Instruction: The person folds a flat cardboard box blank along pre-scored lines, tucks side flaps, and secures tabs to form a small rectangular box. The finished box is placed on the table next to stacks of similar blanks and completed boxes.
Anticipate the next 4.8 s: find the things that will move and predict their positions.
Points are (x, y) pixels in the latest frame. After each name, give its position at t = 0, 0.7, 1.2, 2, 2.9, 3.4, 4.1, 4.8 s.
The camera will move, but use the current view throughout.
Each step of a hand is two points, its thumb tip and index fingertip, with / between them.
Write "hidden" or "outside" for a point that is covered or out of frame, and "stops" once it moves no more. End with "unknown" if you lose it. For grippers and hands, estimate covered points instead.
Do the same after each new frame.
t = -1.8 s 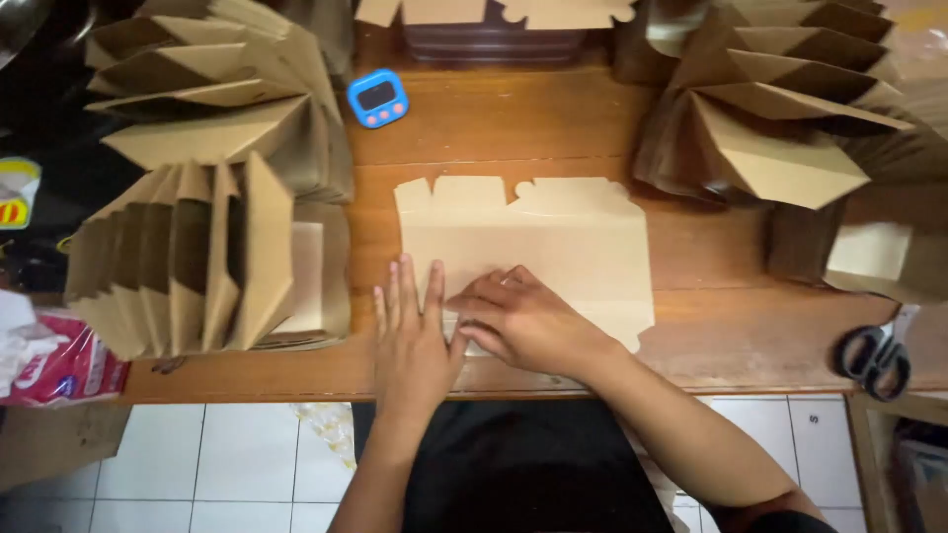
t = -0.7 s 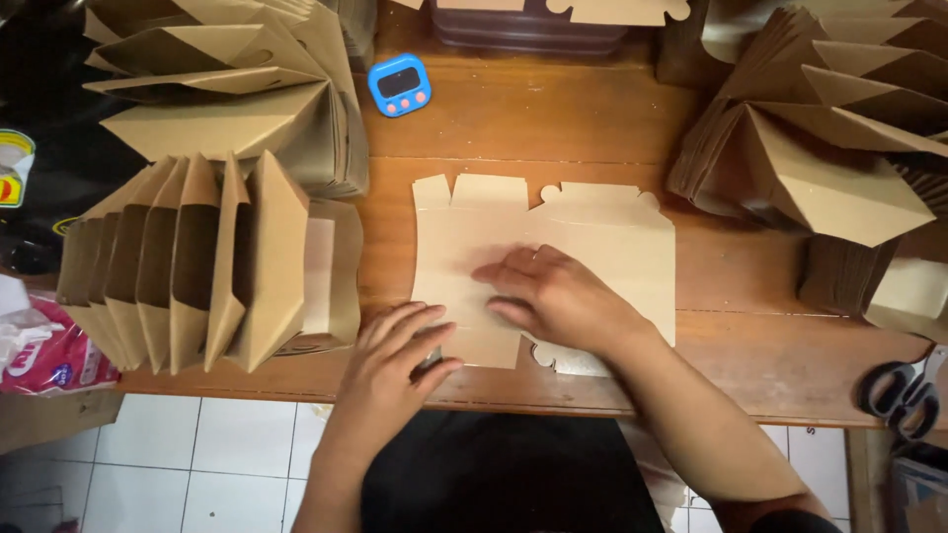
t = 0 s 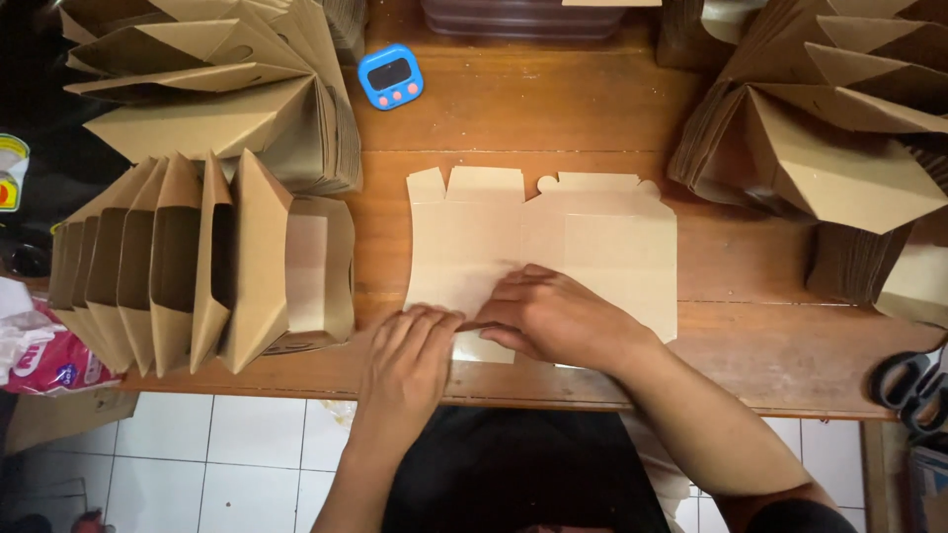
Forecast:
left hand: (446, 333)/(460, 316) (475, 336)/(480, 309) (468, 349)/(463, 312) (423, 341)/(425, 329) (401, 330)/(418, 315) (421, 337)/(425, 327) (402, 338)/(422, 317) (437, 333)/(442, 330)
right hand: (482, 333)/(464, 322) (495, 324)/(502, 240) (488, 327)/(494, 233) (496, 328)/(493, 235) (493, 329)/(494, 237) (493, 331)/(493, 238) (493, 330)/(493, 239) (499, 324)/(496, 237)

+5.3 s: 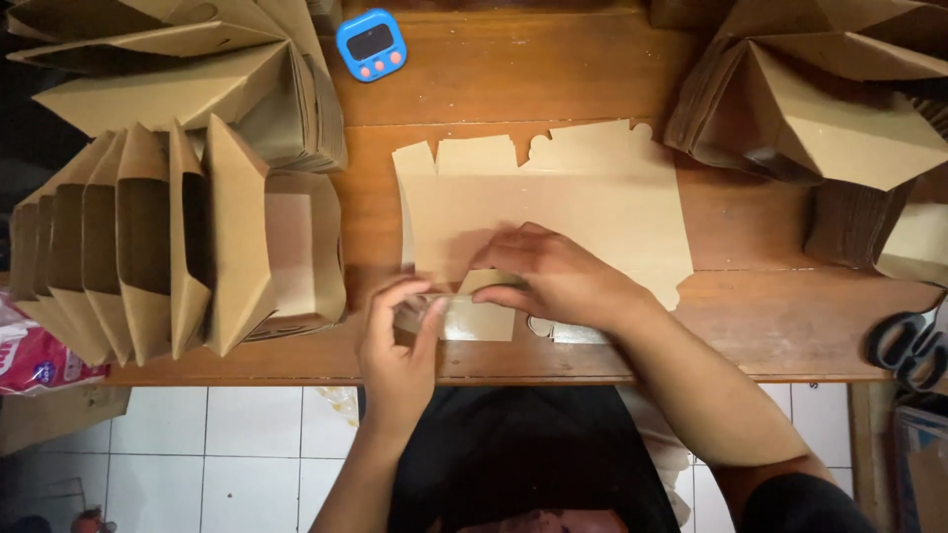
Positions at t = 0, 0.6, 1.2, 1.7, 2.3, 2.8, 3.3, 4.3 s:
brown cardboard box blank: (547, 231) (548, 233) (557, 234) (566, 238) (565, 264) (587, 262) (579, 275) (566, 275)
left hand: (444, 298)/(427, 281) (445, 294)/(439, 282) (458, 293)/(448, 264) (442, 279)/(459, 265) (435, 296)/(414, 256) (453, 231)/(446, 197) (485, 275)/(475, 235) (469, 239)/(486, 182)
right hand: (471, 304)/(464, 272) (474, 276)/(480, 281) (467, 305)/(450, 280) (470, 288)/(458, 256) (493, 359)/(495, 353) (507, 354)/(499, 355) (481, 345)/(498, 339) (542, 241)/(536, 201)

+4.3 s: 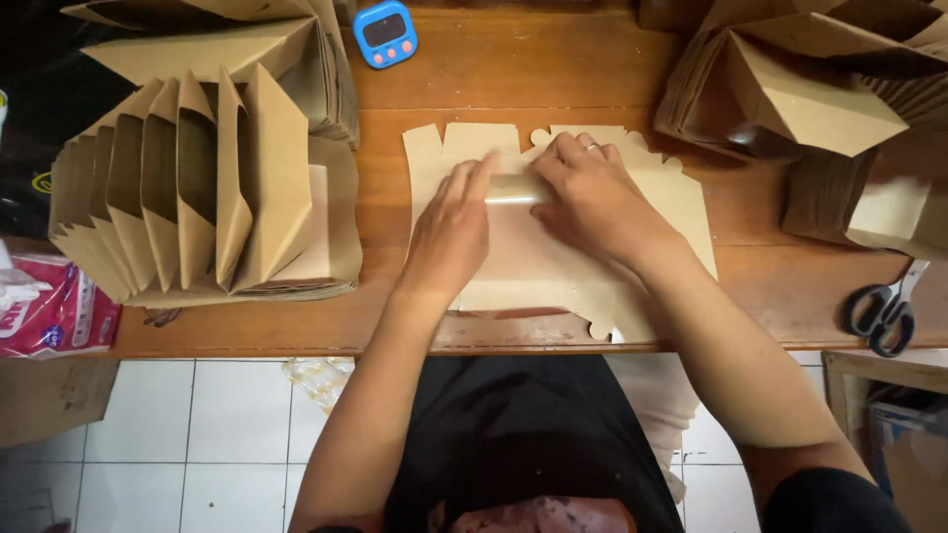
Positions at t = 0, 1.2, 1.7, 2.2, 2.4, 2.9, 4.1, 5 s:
brown cardboard box blank: (566, 246) (567, 252) (567, 254) (579, 257) (584, 242) (542, 223) (537, 220) (530, 223)
left hand: (475, 210)/(492, 156) (495, 222)/(509, 215) (507, 235)/(510, 211) (541, 325)/(546, 313) (541, 299)/(537, 298) (511, 285)/(506, 286) (554, 288)/(554, 272) (543, 297)/(522, 279)
right hand: (542, 216)/(537, 178) (580, 208)/(585, 186) (552, 243)/(559, 208) (566, 279)/(569, 231) (562, 360)/(563, 290) (554, 300)/(545, 282) (585, 217)/(589, 172) (583, 217)/(572, 202)

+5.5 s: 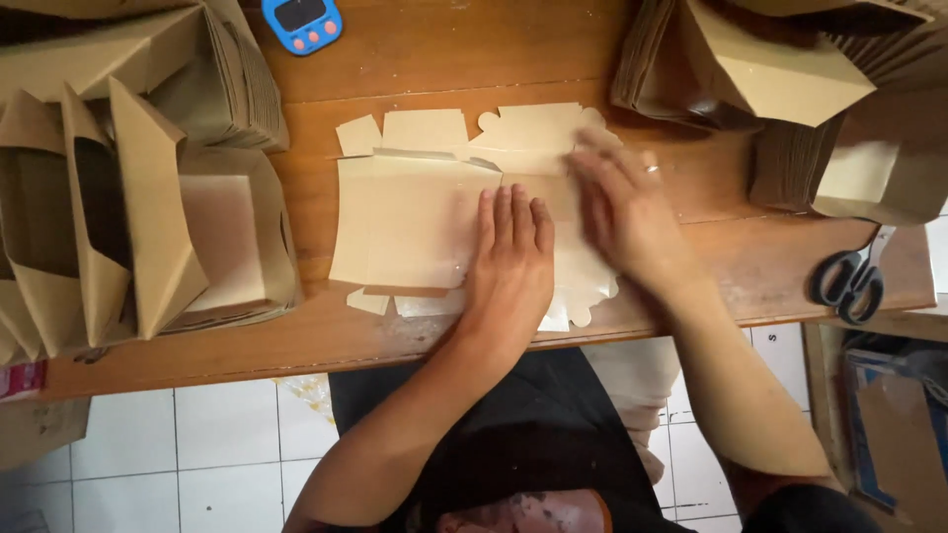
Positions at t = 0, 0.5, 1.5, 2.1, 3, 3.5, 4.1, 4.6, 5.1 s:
left hand: (531, 237)/(538, 202) (529, 246)/(536, 205) (501, 317)/(506, 292) (503, 267)/(504, 225) (542, 285)/(524, 265) (554, 299)/(540, 261) (543, 300)/(545, 263) (543, 299)/(545, 261) (552, 286)/(533, 239)
right hand: (588, 185)/(567, 152) (580, 181)/(570, 179) (525, 349)/(546, 297) (540, 281)/(559, 220) (576, 329)/(570, 263) (577, 287)/(578, 279) (592, 275)/(622, 224) (598, 280)/(619, 215) (600, 211)/(630, 159)

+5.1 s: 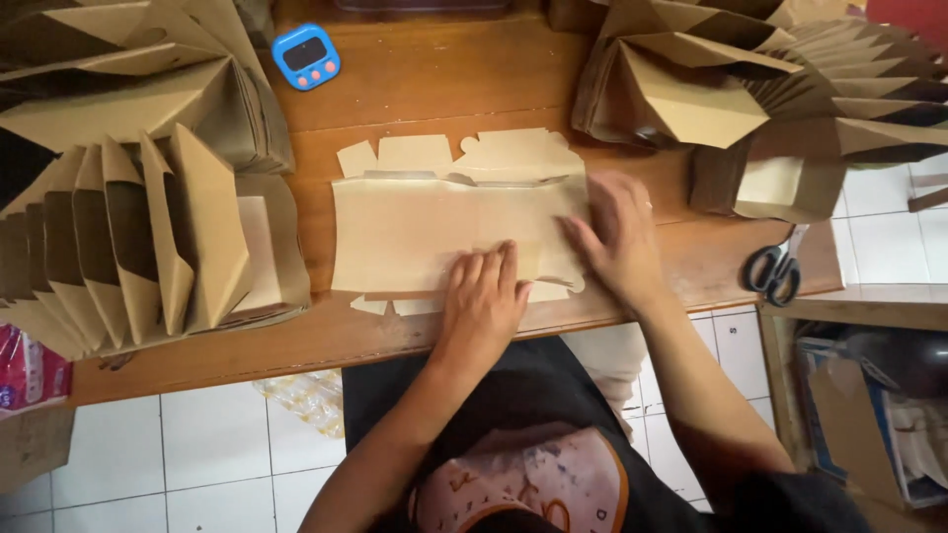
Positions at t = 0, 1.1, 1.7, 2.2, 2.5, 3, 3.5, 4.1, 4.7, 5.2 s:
brown cardboard box blank: (462, 234) (477, 181) (479, 184) (473, 181) (478, 186) (467, 179) (477, 181) (473, 180) (473, 191) (470, 203)
left hand: (531, 284)/(513, 244) (455, 287)/(464, 252) (453, 287)/(444, 263) (454, 287)/(467, 256) (442, 274)/(458, 260) (468, 278)/(477, 265) (504, 279)/(501, 235) (431, 268)/(447, 262) (400, 259)/(435, 228) (396, 250)/(428, 242)
right hand: (568, 219)/(590, 176) (573, 228)/(565, 200) (544, 290)/(524, 258) (543, 278)/(526, 261) (537, 285)/(538, 269) (517, 267)/(514, 261) (515, 253)/(535, 199) (547, 269)/(551, 255) (570, 292)/(565, 252) (540, 286)/(522, 228)

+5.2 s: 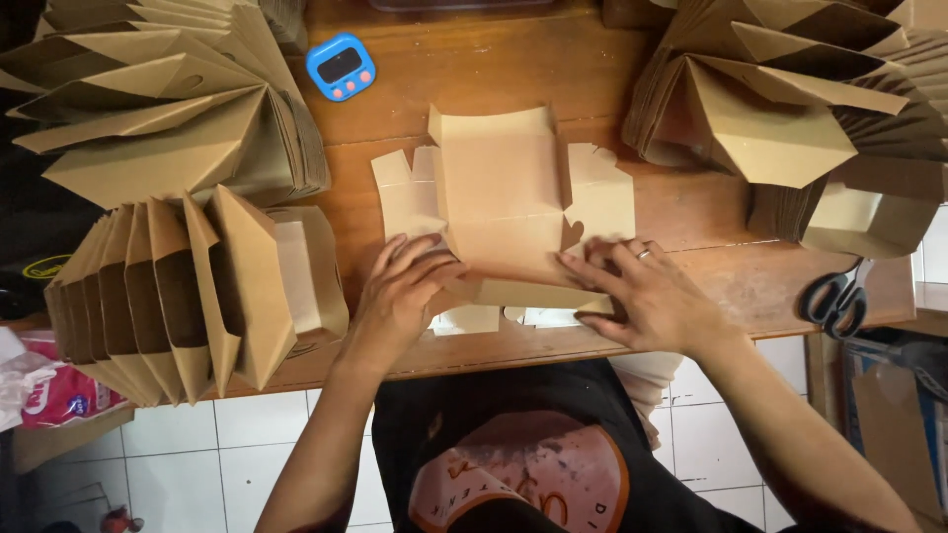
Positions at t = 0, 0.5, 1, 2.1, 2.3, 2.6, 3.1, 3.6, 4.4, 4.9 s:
brown cardboard box blank: (507, 230) (514, 258) (522, 247) (517, 247) (518, 262) (515, 268) (504, 262) (525, 272) (506, 193) (498, 191)
left hand: (430, 276)/(462, 269) (445, 311)/(478, 307) (484, 295)/(464, 280) (454, 312)/(435, 303) (444, 309)/(460, 330) (507, 305)/(467, 255) (440, 288)/(459, 268) (465, 288)/(475, 279) (491, 241)/(457, 194) (525, 247)/(524, 204)
right hand: (575, 318)/(560, 258) (578, 335)/(568, 287) (570, 270)/(587, 253) (603, 283)/(609, 274) (626, 292)/(602, 279) (597, 294)/(586, 268) (593, 250)/(564, 251) (594, 274)/(569, 260) (539, 223)/(606, 158) (529, 233)/(608, 160)

